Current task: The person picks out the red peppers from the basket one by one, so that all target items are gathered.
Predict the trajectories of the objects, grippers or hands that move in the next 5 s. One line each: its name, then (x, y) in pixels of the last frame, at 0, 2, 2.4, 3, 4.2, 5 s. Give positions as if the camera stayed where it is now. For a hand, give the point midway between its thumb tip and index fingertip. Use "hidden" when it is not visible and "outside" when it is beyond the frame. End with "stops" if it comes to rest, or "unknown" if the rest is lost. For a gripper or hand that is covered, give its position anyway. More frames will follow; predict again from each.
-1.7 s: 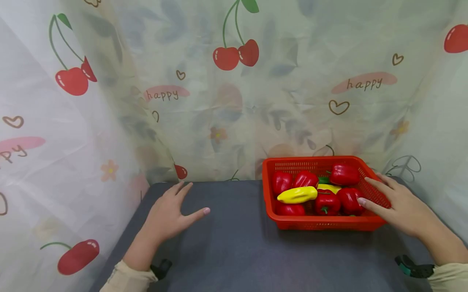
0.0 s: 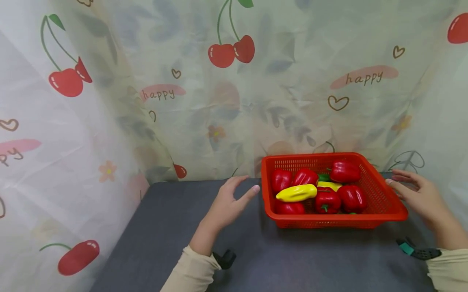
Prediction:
red bell pepper: (305, 178) (305, 178) (305, 178) (308, 177) (306, 176) (298, 163)
left hand: (254, 180) (298, 163) (301, 167) (303, 172) (303, 172) (294, 157)

